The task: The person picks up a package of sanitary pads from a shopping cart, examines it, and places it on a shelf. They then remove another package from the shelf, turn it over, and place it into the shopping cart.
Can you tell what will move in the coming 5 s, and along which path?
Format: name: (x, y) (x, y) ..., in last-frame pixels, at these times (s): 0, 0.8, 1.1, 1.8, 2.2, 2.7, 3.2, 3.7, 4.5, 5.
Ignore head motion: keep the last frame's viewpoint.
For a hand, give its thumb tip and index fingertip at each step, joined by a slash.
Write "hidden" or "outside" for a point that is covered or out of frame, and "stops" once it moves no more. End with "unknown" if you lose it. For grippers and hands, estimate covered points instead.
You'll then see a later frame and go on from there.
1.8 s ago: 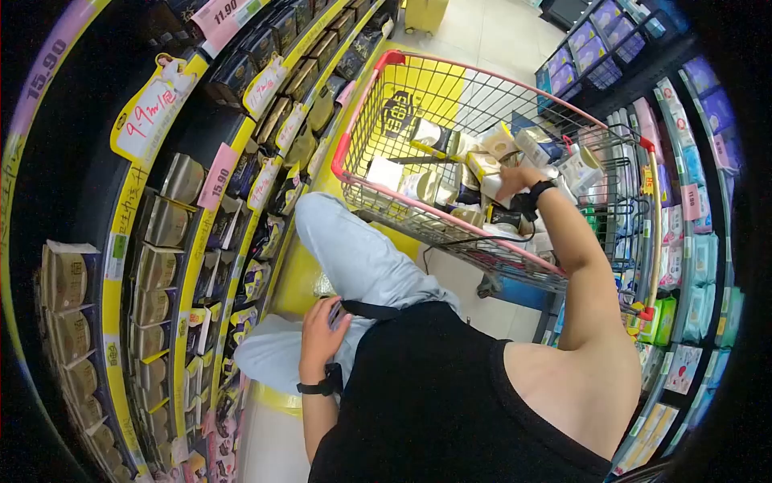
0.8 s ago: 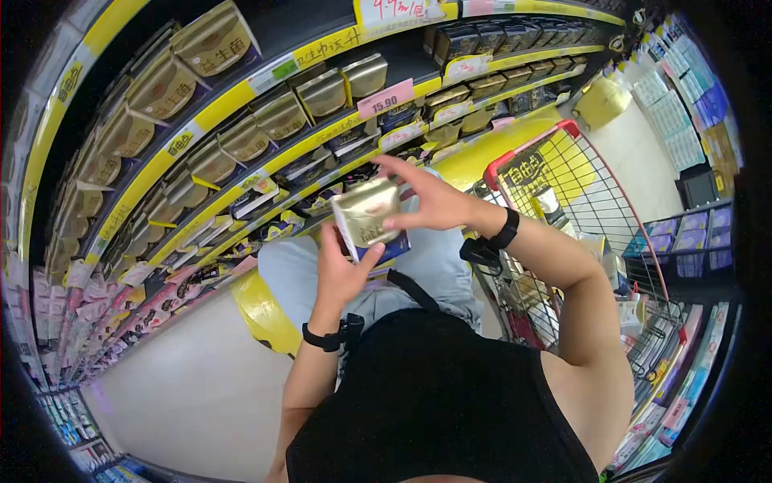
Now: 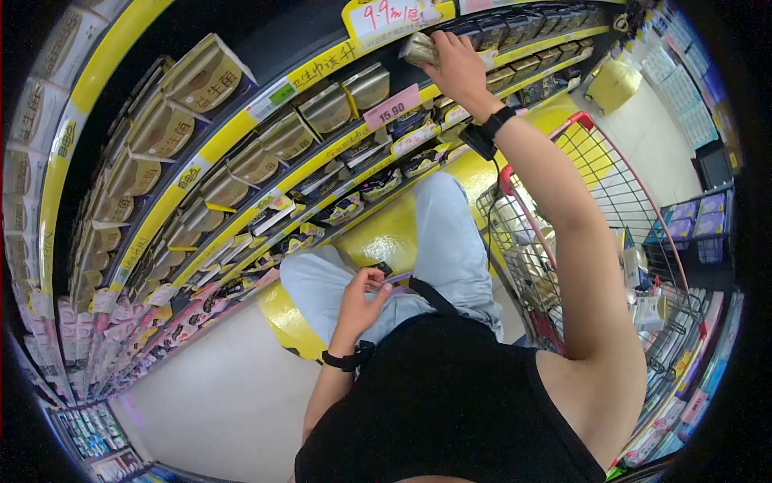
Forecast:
gold and blue sanitary pad pack: (425, 51) (357, 78) hidden hidden hidden hidden hidden hidden hidden hidden
gold and blue sanitary pad pack: (637, 270) (637, 270) (637, 270) (637, 270) (637, 270) (614, 239) (417, 198) (347, 246) (386, 237) (411, 160)
left hand: (390, 287)/(381, 276) (394, 296)/(387, 282) (395, 296)/(387, 282) (415, 296)/(413, 283) (416, 282)/(415, 272) (413, 287)/(412, 276) (393, 277)/(383, 252) (322, 253)/(329, 230) (386, 266)/(359, 227) (345, 283)/(343, 273)
right hand: (426, 62)/(434, 38) (355, 71)/(348, 62) (357, 70)/(345, 66) (596, 132)/(577, 139) (652, 284)/(657, 296) (621, 248)/(628, 236) (465, 184)/(419, 195) (405, 242)/(383, 207) (407, 246)/(384, 197) (434, 161)/(424, 121)

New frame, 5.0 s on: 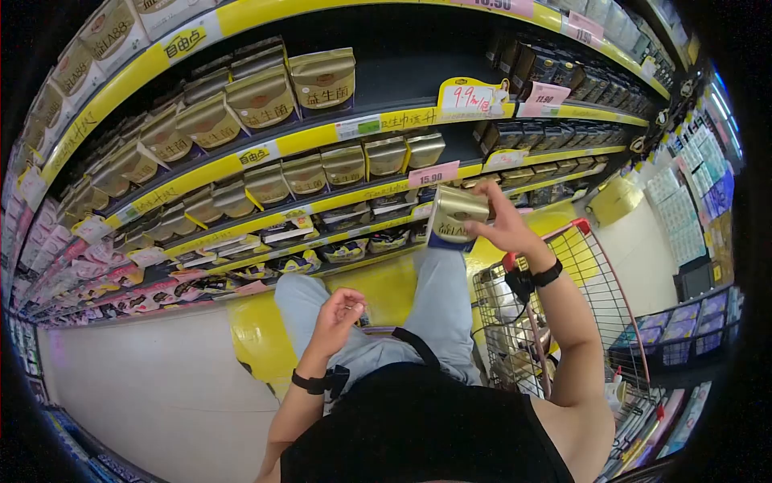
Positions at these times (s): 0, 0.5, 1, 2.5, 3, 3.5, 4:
gold and blue sanitary pad pack: (457, 219) (468, 136) (457, 143) stops
gold, yellow and black sanitary pad pack: (552, 294) (552, 294) (552, 294) (552, 294) (548, 290) (561, 275) (406, 282)
left hand: (362, 306)/(362, 298) (372, 307)/(370, 301) (374, 313)/(371, 305) (418, 321)/(419, 315) (417, 321)/(417, 314) (445, 314)/(444, 305) (421, 315)/(414, 269)
right hand: (471, 225)/(473, 192) (484, 151)/(482, 124) (473, 144)/(465, 125) (591, 286)/(585, 294) (532, 306)/(559, 289) (567, 277)/(553, 275) (475, 300)/(460, 251)

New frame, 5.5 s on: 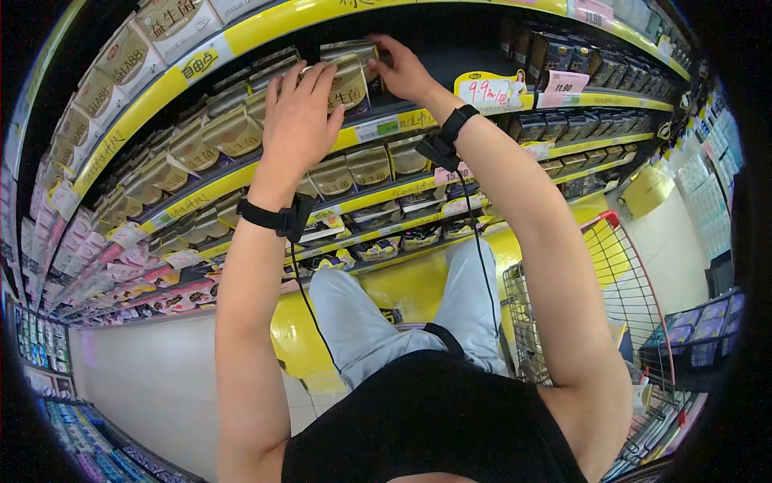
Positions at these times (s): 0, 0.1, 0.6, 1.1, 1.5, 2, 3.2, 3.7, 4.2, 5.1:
gold, yellow and black sanitary pad pack: (347, 52) (341, 54) (329, 56) (339, 61) stops
gold, white and blue sanitary pad pack: (537, 286) (537, 286) (537, 286) (537, 286) (537, 286) (523, 283) (431, 291) (518, 150) (484, 125) (466, 87)
left hand: (338, 104)/(332, 67) (337, 104)/(333, 62) (349, 130)/(334, 87) (412, 290)/(407, 281) (429, 319)/(428, 310) (446, 321)/(444, 312) (429, 308)/(414, 273) (415, 304)/(400, 281) (417, 323)/(413, 313) (422, 327)/(420, 317)
right hand: (371, 62)/(367, 40) (368, 63)/(359, 39) (372, 72)/(361, 40) (464, 117)/(458, 91) (641, 233)/(633, 231) (518, 299)/(536, 272) (456, 300)/(450, 271) (528, 172)/(533, 148) (491, 137)/(493, 115) (505, 112)/(503, 77)

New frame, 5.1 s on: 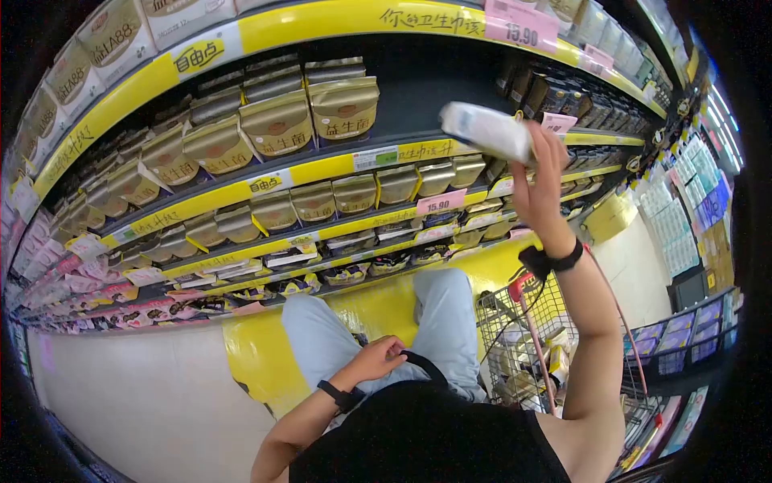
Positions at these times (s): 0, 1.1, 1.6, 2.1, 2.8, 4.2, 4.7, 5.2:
gold, white and blue sanitary pad pack: (487, 132) (327, 60) (337, 52) hidden hidden hidden hidden hidden
gold and purple sanitary pad pack: hidden hidden hidden hidden (520, 337) (411, 301) (418, 308) (441, 281)
left hand: (405, 358)/(402, 349) (387, 366)/(385, 353) (392, 368)/(389, 358) (416, 367)/(417, 358) (431, 354)/(433, 349) (407, 310)/(405, 294) (436, 332)/(424, 294) (436, 318)/(421, 291)
right hand: (518, 160)/(526, 128) (330, 64)/(329, 51) (351, 31)/(350, 27) (628, 233)/(589, 227) (525, 337)/(535, 331) (461, 294)/(448, 287) (465, 307)/(462, 272) (475, 295)/(480, 272)

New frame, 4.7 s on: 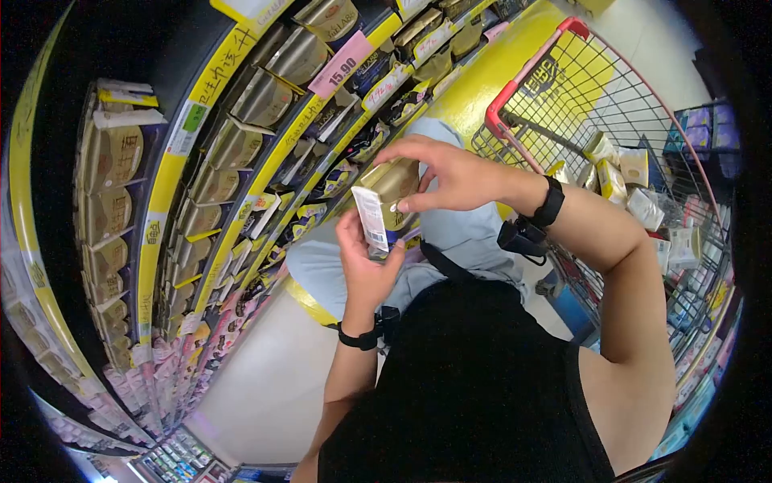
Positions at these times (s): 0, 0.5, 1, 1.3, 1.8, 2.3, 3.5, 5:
gold and purple sanitary pad pack: (386, 205) (390, 163) (397, 14) outside (143, 70) (139, 75) stops
gold, yellow and black sanitary pad pack: (610, 181) (610, 181) hidden hidden hidden hidden (610, 182) (324, 283)
left hand: (401, 242)/(357, 207) (393, 225)/(359, 200) (375, 258)/(367, 242) (361, 263)/(357, 255) (357, 274)/(356, 268) (359, 271)/(359, 264) (389, 246)/(388, 240) (301, 293)/(318, 254)
right hand: (408, 205)/(378, 159) (410, 187)/(407, 143) (412, 17)/(403, 17) outside (118, 82)/(100, 74) (114, 96)/(93, 75) (598, 197)/(617, 185) (378, 254)/(360, 236)

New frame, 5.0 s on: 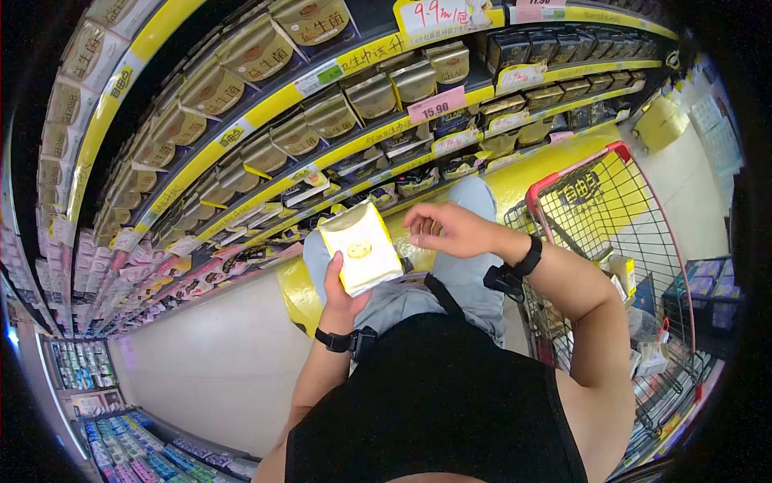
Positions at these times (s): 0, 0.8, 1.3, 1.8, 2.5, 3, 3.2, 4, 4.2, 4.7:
gold and purple sanitary pad pack: (314, 21) (314, 21) (314, 21) (314, 21) (314, 21) (314, 21) (314, 21) (304, 15) (296, 13) (272, 17)
gold, yellow and black sanitary pad pack: (361, 248) (422, 242) (418, 246) outside outside outside outside outside outside outside
left hand: (333, 251)/(360, 230) (417, 254)/(427, 247) (423, 266)/(425, 242) (404, 271)/(407, 262) (373, 274)/(375, 265) (388, 274)/(391, 265) (385, 276)/(387, 266) (385, 277)/(387, 266) (387, 278)/(387, 267) (394, 284)/(396, 275)
right hand: (415, 245)/(405, 227) (419, 225)/(426, 208) (422, 240)/(412, 211) outside outside outside outside (313, 37)/outside (309, 42)/outside (478, 108)/outside

